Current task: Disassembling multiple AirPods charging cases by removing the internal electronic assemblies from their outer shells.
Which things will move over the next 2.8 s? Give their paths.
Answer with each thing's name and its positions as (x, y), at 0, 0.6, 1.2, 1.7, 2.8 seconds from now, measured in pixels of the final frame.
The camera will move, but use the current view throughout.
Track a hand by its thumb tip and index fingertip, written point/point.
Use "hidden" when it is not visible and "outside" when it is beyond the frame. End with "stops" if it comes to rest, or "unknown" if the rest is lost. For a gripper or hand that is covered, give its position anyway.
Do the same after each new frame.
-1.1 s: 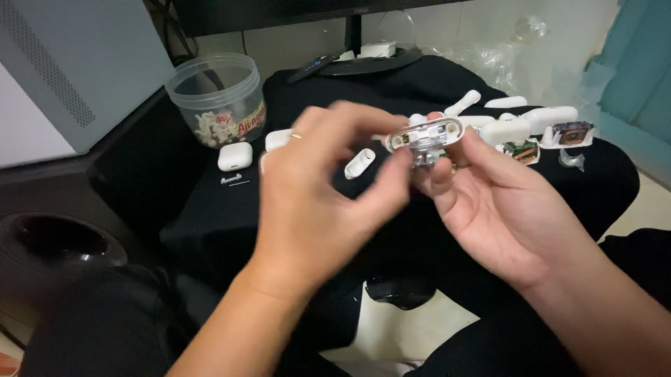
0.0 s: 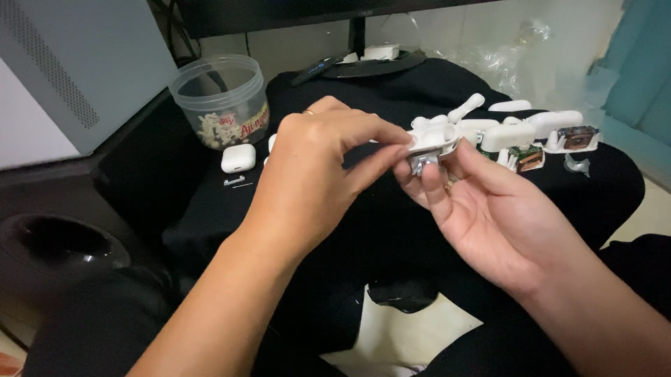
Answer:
open white charging case shell with metal hinge: (432, 150) (421, 158) (413, 150) (426, 142) (418, 151)
white oval case lid piece: (430, 134) (413, 149) (389, 115) (347, 187) (403, 128)
left hand: (403, 152)/(411, 148) (393, 169)/(408, 151) (369, 139)/(376, 118) (343, 167)/(351, 165) (389, 146)/(384, 147)
right hand: (456, 140)/(422, 138) (446, 144)/(410, 144) (449, 138)/(421, 144) (465, 130)/(428, 140) (446, 140)/(412, 143)

